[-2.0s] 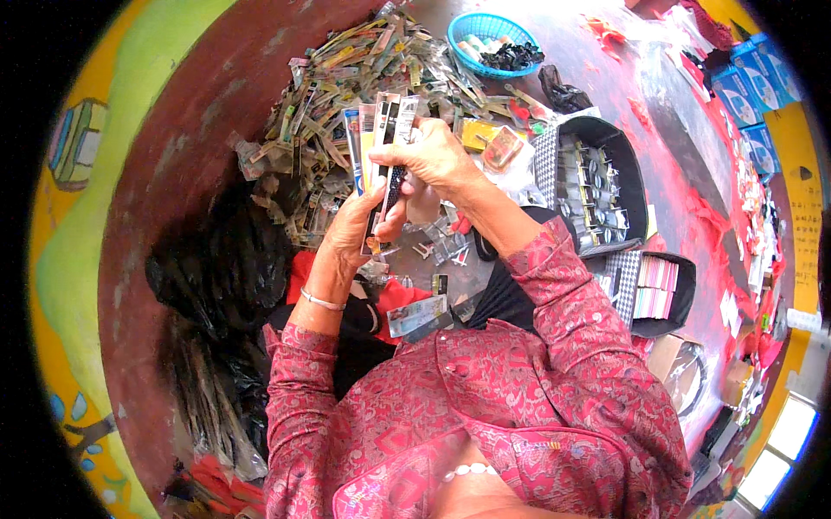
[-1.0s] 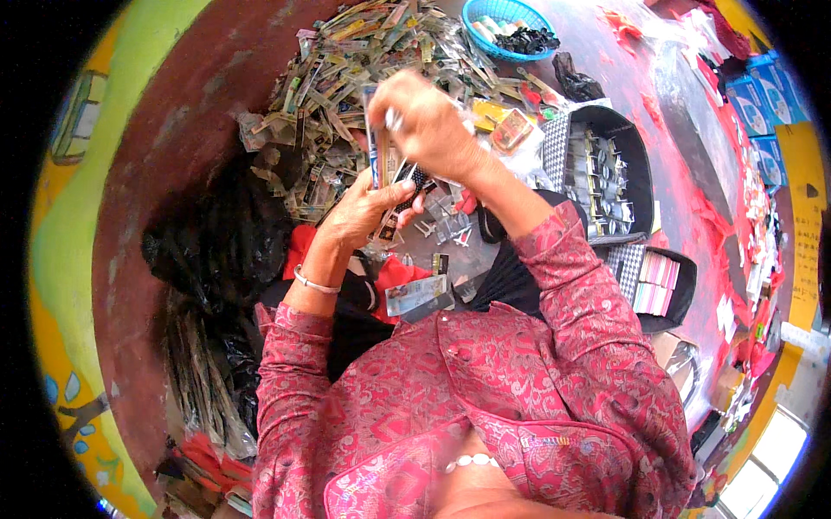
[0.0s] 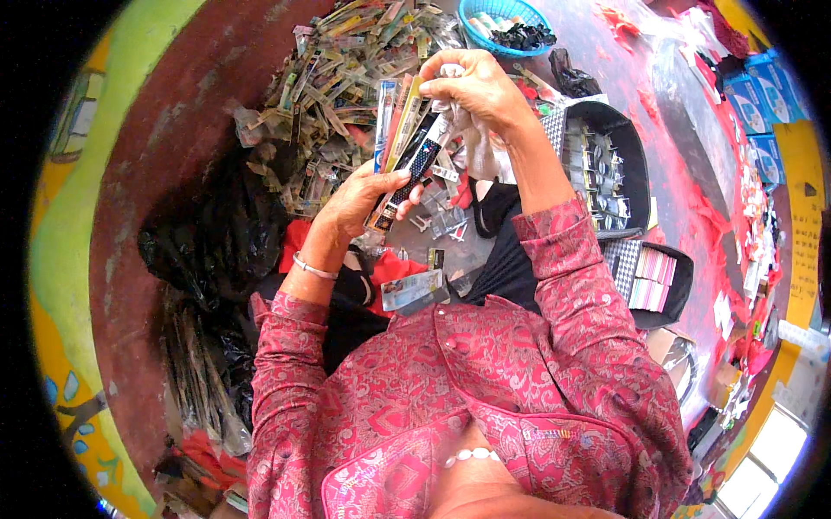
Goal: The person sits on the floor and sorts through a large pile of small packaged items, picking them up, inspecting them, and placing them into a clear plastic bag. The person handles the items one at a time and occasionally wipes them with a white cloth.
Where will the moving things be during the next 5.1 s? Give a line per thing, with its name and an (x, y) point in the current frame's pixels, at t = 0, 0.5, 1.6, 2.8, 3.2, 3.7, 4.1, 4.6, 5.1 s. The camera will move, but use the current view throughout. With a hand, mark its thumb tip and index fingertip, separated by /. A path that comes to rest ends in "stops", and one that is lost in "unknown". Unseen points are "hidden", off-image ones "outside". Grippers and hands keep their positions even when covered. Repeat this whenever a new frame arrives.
bundle of slim packaged items: (405, 143) (400, 136) (402, 124) (396, 132) (386, 144) (371, 115) (393, 142) (394, 140) (405, 165)
white wiping cloth: (476, 139) (460, 137) (481, 56) (452, 147) (400, 102) (454, 128) (432, 159) (439, 165) (395, 108)
left hand: (408, 169)/(423, 173) (408, 163)/(413, 165) (399, 152)/(409, 150) (393, 142)/(399, 145) (392, 140)/(395, 140) (358, 138)/(386, 137) (368, 142)/(416, 153) (407, 171)/(423, 161) (421, 191)/(428, 181)
right hand: (426, 89)/(425, 86) (425, 95)/(409, 72) (475, 43)/(481, 28) (418, 93)/(428, 96) (391, 104)/(396, 91) (439, 78)/(422, 84) (397, 112)/(389, 105) (391, 117)/(398, 114) (382, 102)/(388, 90)

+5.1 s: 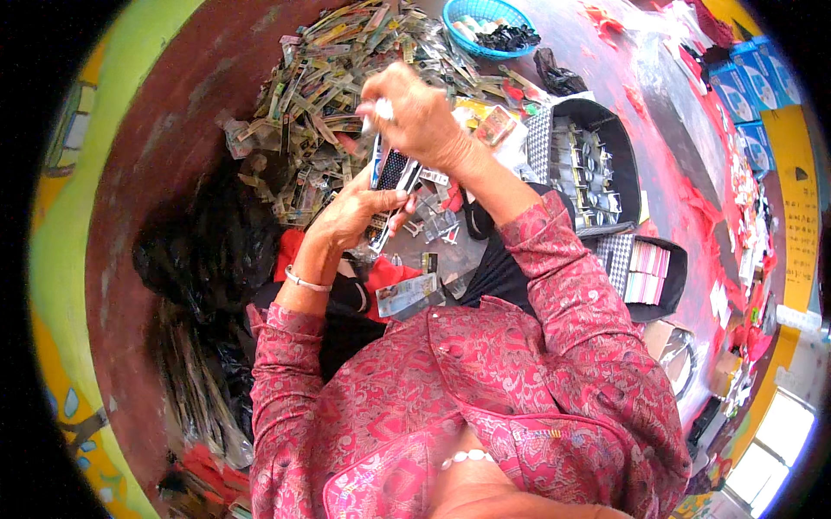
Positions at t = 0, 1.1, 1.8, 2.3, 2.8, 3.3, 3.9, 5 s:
bundle of slim packaged items: (393, 169) (374, 160) (377, 156) (335, 131) (351, 150) (339, 160) (317, 143) (338, 169)
white wiping cloth: (382, 112) (417, 182) (474, 78) (393, 159) (404, 234) (429, 170) (465, 141) (429, 184)
left hand: (411, 194)/(417, 184) (386, 178)/(398, 171) (389, 184)/(396, 182) (350, 137)/(369, 130) (328, 134)/(372, 107) (306, 117)/(314, 124) (266, 118)/(280, 122) (301, 118)/(324, 105)
right hand: (369, 107)/(375, 94) (371, 140)/(372, 130) (478, 33)/(480, 30) (361, 180)/(370, 156) (371, 195)/(365, 193) (388, 110)/(391, 142) (420, 102)/(428, 109) (380, 137)/(386, 152)

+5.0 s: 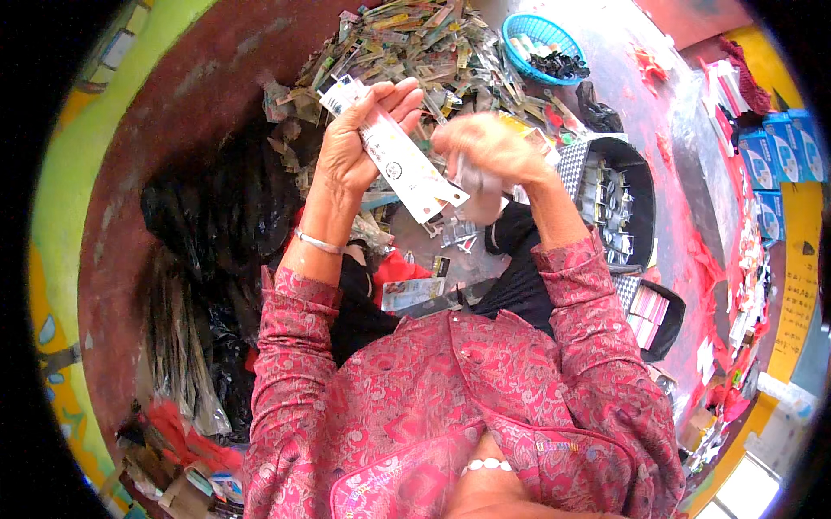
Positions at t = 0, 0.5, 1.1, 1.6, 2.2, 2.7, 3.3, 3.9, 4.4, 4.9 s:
bundle of slim packaged items: (393, 152) (343, 132) (428, 85) (472, 72) (570, 44) (629, 248) (600, 244) (540, 208) (535, 234) (527, 222)
white wiping cloth: (480, 188) (457, 173) (427, 154) (449, 139) (405, 79) (466, 119) (505, 157) (535, 189) stops
clear plastic bag: (545, 194) (545, 194) (545, 194) (545, 194) (545, 194) (545, 194) (545, 194) (565, 201) (563, 200) (564, 209)
left hand: (369, 92)/(394, 85) (314, 80)/(326, 78) (373, 65)/(396, 59) (315, 87)/(346, 60) (395, 79)/(413, 70) (461, 124)/(482, 112) (530, 192)/(551, 198) (538, 177)/(552, 184) (535, 183)/(549, 190) (532, 182)/(548, 187)
right hand: (445, 132)/(443, 147) (429, 123)/(446, 135) (423, 88)/(413, 73) (472, 55)/(480, 51) (555, 43)/(557, 42) (622, 237)/(619, 235) (592, 232)/(588, 231) (540, 215)/(546, 208) (531, 226)/(537, 218) (518, 210)/(516, 212)

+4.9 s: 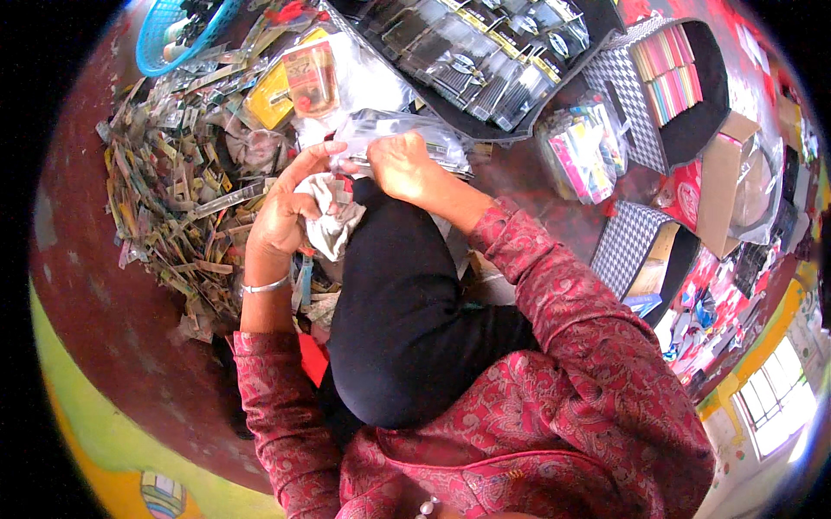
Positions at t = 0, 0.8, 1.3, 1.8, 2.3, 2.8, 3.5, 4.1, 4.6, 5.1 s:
bundle of slim packaged items: (405, 156) (358, 147) (367, 151) (338, 155) (305, 154) (323, 136) (296, 143) (289, 135) (292, 144) (289, 164)
white wiping cloth: (331, 213) (303, 214) (302, 217) (268, 246) (274, 238) (263, 242) (257, 245) (265, 235) (255, 241) (259, 258)
clear plastic bag: (400, 135) (359, 138) (359, 140) (331, 151) (303, 146) (315, 131) (299, 144) (296, 138) (294, 140) (294, 155)
left hand: (313, 216)/(347, 149) (282, 213)/(305, 153) (282, 218)/(310, 165) (249, 248)/(266, 197) (258, 240)/(267, 193) (244, 250)/(249, 192) (241, 246)/(248, 199) (251, 231)/(259, 191) (243, 237)/(254, 192) (240, 263)/(251, 208)
right hand: (379, 167)/(381, 164) (384, 150)/(376, 121) (433, 162)/(405, 122) (409, 166)/(382, 115) (366, 121)/(347, 117) (294, 162)/(291, 150) (355, 93)/(332, 91) (347, 102)/(337, 91) (365, 102)/(342, 88) (350, 87)/(331, 91)

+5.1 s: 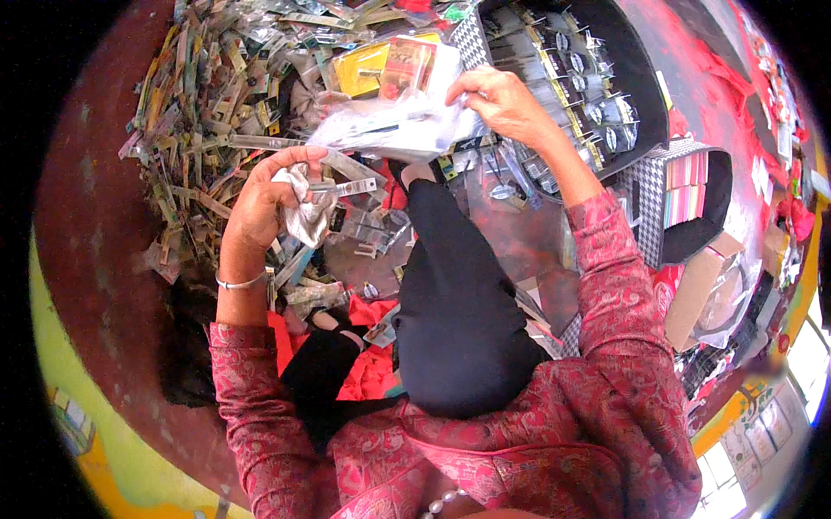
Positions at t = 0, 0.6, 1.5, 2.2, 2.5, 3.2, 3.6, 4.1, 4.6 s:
bundle of slim packaged items: (390, 134) (419, 148) (424, 139) (422, 142) (421, 142) hidden hidden (401, 139) (399, 144)
white wiping cloth: (308, 208) (331, 204) (365, 172) (371, 115) (374, 96) hidden hidden (418, 101) (418, 101)
clear plastic bag: (392, 128) (412, 145) (424, 139) (474, 182) (439, 146) (441, 147) (405, 138) (397, 139) (399, 141)
left hand: (287, 204)/(323, 155) (317, 205)/(342, 134) (356, 181)/(391, 127) (447, 152)/(471, 104) (377, 95)/(376, 72) (442, 176)/(457, 127) (403, 167)/(401, 135) (360, 131)/(379, 120) (350, 132)/(357, 121)
right hand: (472, 100)/(454, 94) (500, 122)/(487, 121) (481, 151)/(468, 150) (459, 151)/(443, 141) (480, 143)/(474, 143) (464, 139)/(458, 143) (420, 130)/(410, 130) (457, 109)/(447, 111) (461, 116)/(447, 107)

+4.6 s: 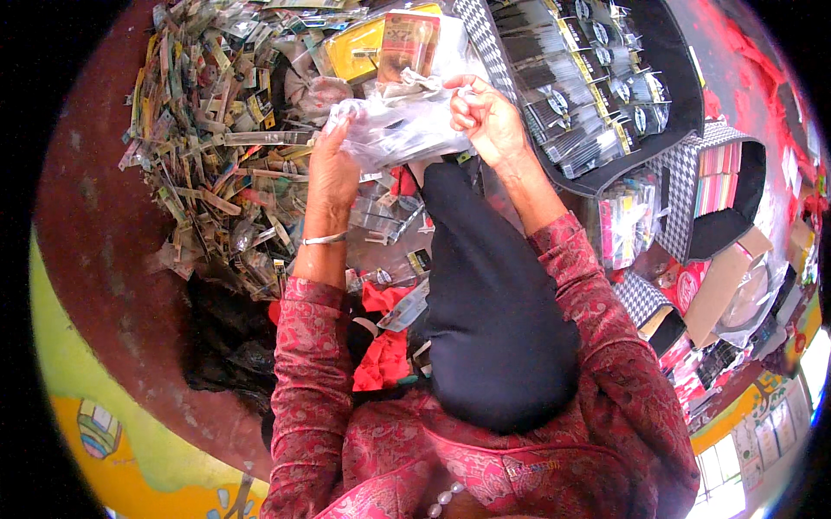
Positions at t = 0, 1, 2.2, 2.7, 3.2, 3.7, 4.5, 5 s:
bundle of slim packaged items: (396, 132) (398, 133) hidden (411, 135) (411, 140) (407, 134) hidden hidden
clear plastic bag: (396, 130) (394, 130) (409, 152) (411, 137) (409, 138) (403, 132) (394, 162) (411, 147)
left hand: (342, 124)/(350, 109) (345, 120)/(342, 113) (395, 108)/(411, 114) (388, 112)/(399, 130) (365, 118)/(381, 118) (341, 140)/(340, 148) (424, 125)/(420, 127) (418, 115)/(419, 107)
right hand: (464, 98)/(447, 88) (441, 111)/(425, 115) (418, 136)/(413, 119) (420, 111)/(417, 122) (436, 97)/(427, 115) (452, 98)/(442, 118) (411, 153)/(406, 150) (401, 138)/(393, 128)

